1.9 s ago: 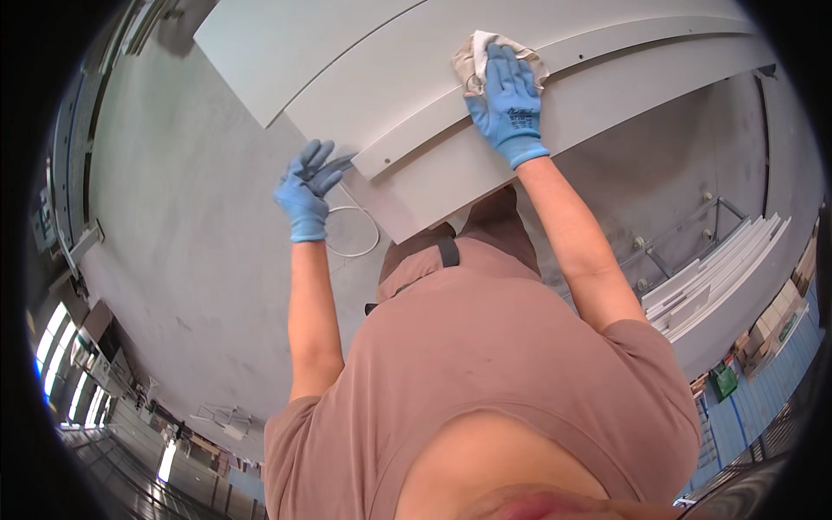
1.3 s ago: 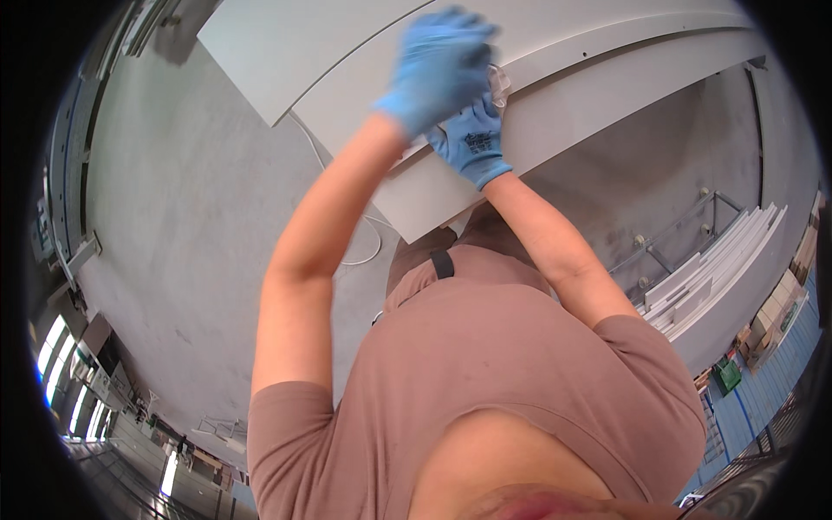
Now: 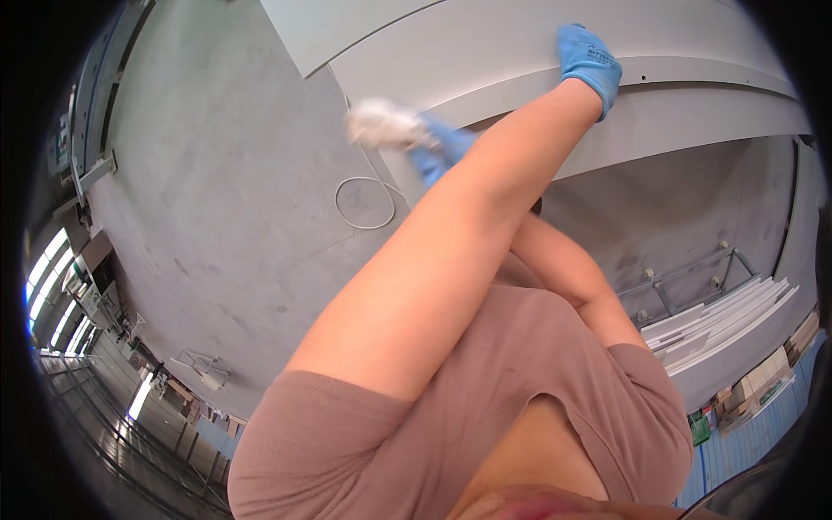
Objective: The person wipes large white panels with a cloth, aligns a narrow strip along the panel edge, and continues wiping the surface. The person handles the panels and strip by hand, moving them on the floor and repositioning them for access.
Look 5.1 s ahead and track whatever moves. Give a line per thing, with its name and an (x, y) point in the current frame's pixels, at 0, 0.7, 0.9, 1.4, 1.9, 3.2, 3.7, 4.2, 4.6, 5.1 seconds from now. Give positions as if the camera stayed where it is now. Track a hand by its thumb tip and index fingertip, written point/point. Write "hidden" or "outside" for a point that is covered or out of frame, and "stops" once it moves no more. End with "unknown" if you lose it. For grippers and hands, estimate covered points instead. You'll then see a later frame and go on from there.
crumpled off-white cloth: (387, 126) (429, 107) (404, 113) (446, 92) (464, 86) (461, 88) (718, 54) (729, 57) (741, 60) hidden
long narrow white strip with holes: (757, 78) (749, 74) (747, 70) (744, 64) (751, 71) hidden (775, 92) hidden hidden hidden
left hand: (593, 87)/(594, 70) (595, 86)/(598, 70) (592, 87)/(595, 82) (594, 84)/(597, 83) (591, 82)/(595, 79) (471, 15)/outside (418, 114)/(397, 92) (396, 121)/(377, 99) (598, 29)/outside (705, 75)/(702, 45)
right hand: (411, 134)/(415, 97) (432, 145)/(421, 115) (409, 150)/(391, 123) (446, 142)/(439, 102) (451, 139)/(454, 87) (424, 151)/(421, 100) (697, 51)/(713, 34) (709, 63)/(735, 52) (724, 64)/(745, 55) unknown

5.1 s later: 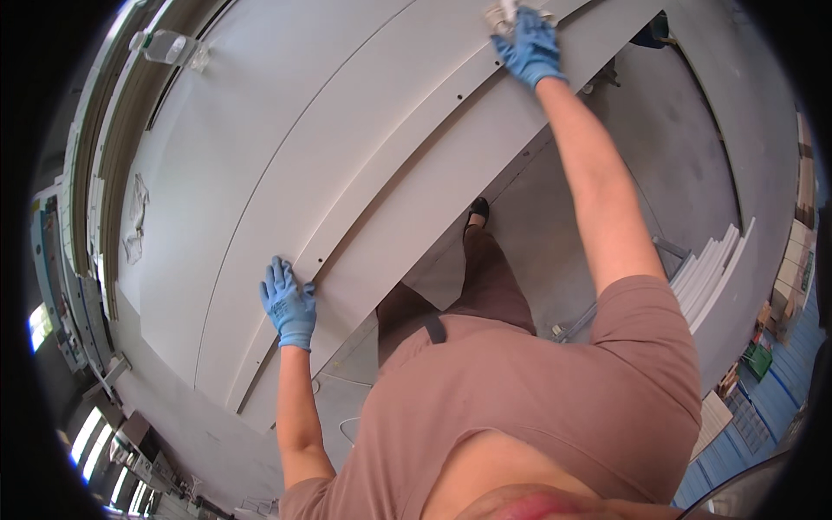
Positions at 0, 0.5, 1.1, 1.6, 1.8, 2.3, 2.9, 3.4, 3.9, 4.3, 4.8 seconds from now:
crumpled off-white cloth: (514, 18) (442, 80) (471, 47) (430, 80) (499, 16) (503, 21) (499, 43) (526, 27) (459, 75) (546, 5) outside
long narrow white strip with holes: (476, 70) (522, 35) (479, 67) (475, 65) (474, 70) (473, 66) (469, 64) (469, 68) (465, 83) (480, 47) (531, 6)
left hand: (306, 288)/(284, 264) (302, 297)/(280, 270) (303, 300)/(282, 274) (302, 302)/(280, 276) (300, 301)/(281, 276) (304, 299)/(282, 274) (307, 300)/(284, 275) (305, 302)/(283, 275) (304, 305)/(282, 280) (316, 248)/(292, 224) (479, 86)/(464, 70)
right hand: (483, 40)/(502, 8) (432, 131)/(437, 70) (462, 99)/(472, 40) (436, 139)/(418, 80) (483, 56)/(490, 12) (506, 50)/(503, 40) (478, 52)/(490, 56) (506, 26)/(517, 31) (448, 104)/(446, 96) (523, 11)/(531, 6) outside

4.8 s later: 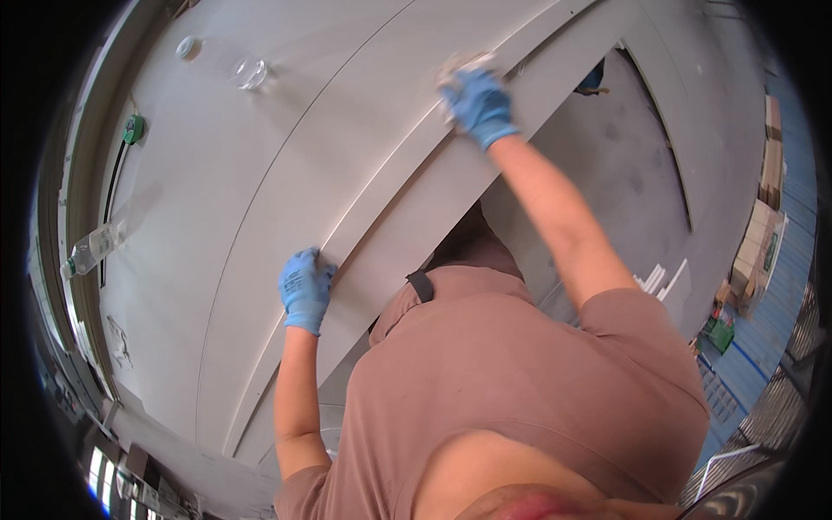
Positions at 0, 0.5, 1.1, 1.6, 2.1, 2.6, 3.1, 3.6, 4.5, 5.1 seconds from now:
crumpled off-white cloth: (465, 75) (467, 58) outside outside outside outside outside outside outside outside
long narrow white strip with holes: (328, 260) (314, 280) (344, 236) (348, 231) (345, 229) (343, 231) (343, 229) (343, 225) (347, 222) (345, 229)
left hand: (328, 270)/(314, 253) (322, 274)/(307, 267) (421, 162)/(399, 148) (408, 181)/(381, 159) stops
right hand: (437, 86)/(447, 90) (449, 87)/(452, 84) outside outside outside outside outside outside outside outside

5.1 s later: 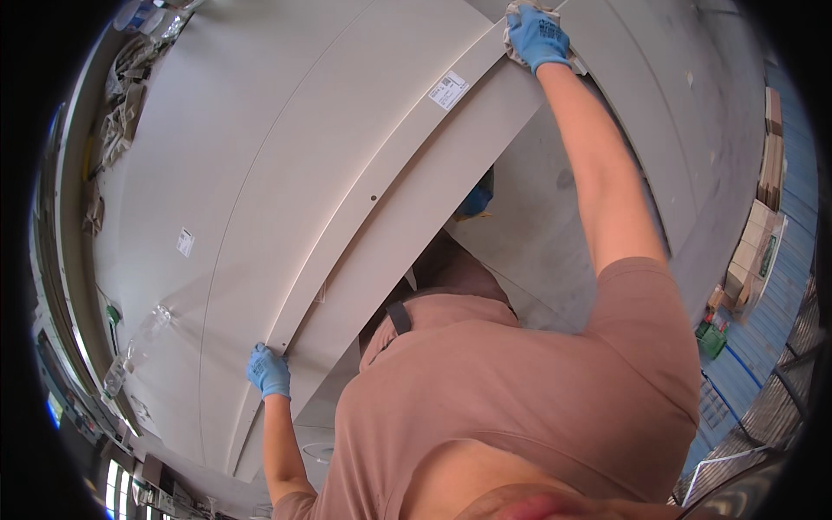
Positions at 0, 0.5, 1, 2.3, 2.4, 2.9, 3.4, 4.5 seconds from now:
crumpled off-white cloth: (526, 29) (489, 49) (501, 39) outside outside (478, 52) (562, 9) (256, 54)
long narrow white strip with holes: (248, 409) (246, 414) (245, 415) (244, 412) (244, 410) (244, 406) (242, 405) (230, 424)
right hand: (510, 7)/(523, 12) (462, 54)/(468, 46) (470, 31)/(479, 35) outside outside (445, 53)/(463, 55) outside/(591, 5) (369, 200)/(330, 174)

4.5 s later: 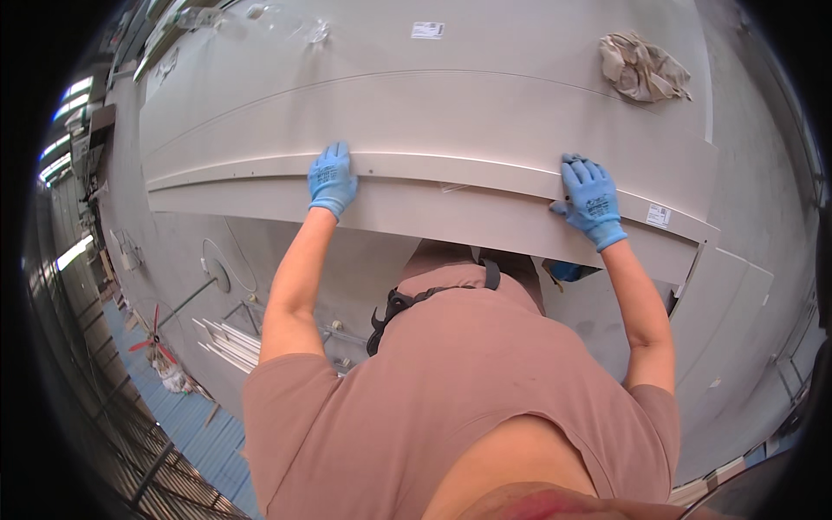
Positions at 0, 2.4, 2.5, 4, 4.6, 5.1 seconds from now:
long narrow white strip with holes: (244, 168) (727, 440) (723, 441) (603, 502) (593, 496) (597, 487)
left hand: (351, 173)/(343, 146) (702, 434)/(699, 426) (698, 435)/(696, 426) (599, 489)/(593, 489) (586, 491)/(583, 492) (590, 486)/(589, 485)
right hand: (555, 204)/(565, 163) (580, 447)/(588, 454) (577, 452)/(585, 459) (530, 511)/(535, 514) (538, 513)/(543, 516) (553, 510)/(557, 511)

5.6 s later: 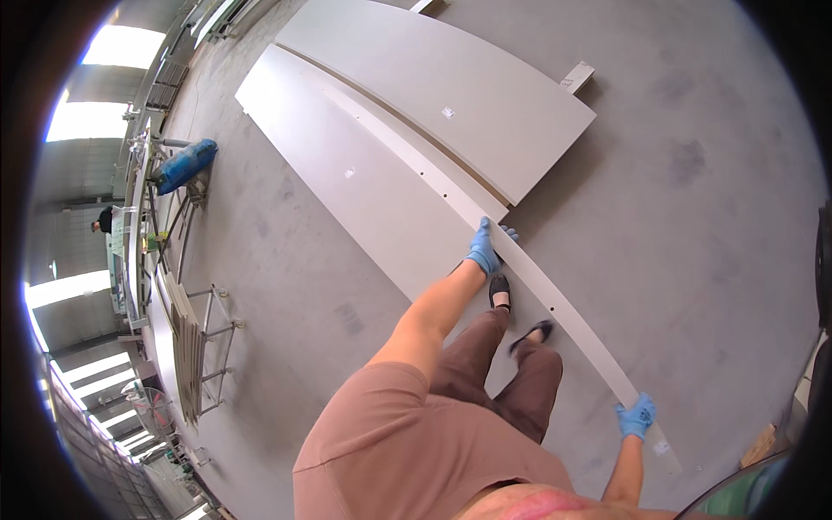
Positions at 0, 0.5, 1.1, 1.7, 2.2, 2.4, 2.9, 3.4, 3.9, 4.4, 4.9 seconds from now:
long narrow white strip with holes: (437, 179) (476, 168) (478, 175) (475, 174) (451, 179) (450, 183) (470, 175) (467, 168) (468, 169) (470, 170) (453, 153)
left hand: (486, 214)/(508, 223) (515, 197)/(530, 203) (516, 201)/(529, 207) (517, 199)/(531, 206) (479, 194)/(493, 200) (475, 196)/(490, 201) (481, 188)/(502, 192) (497, 192)/(506, 195) (500, 197)/(510, 199) (510, 209)/(520, 220) (511, 208)/(521, 215)
right hand: (621, 405)/(642, 396) (625, 333)/(640, 324) (610, 326)/(623, 318) (616, 327)/(629, 317) (612, 306)/(619, 293) (613, 301)/(619, 290) (611, 314)/(613, 309) (609, 322)/(616, 321) (612, 323)/(620, 321) (611, 320)/(617, 318) (596, 294)/(598, 299)

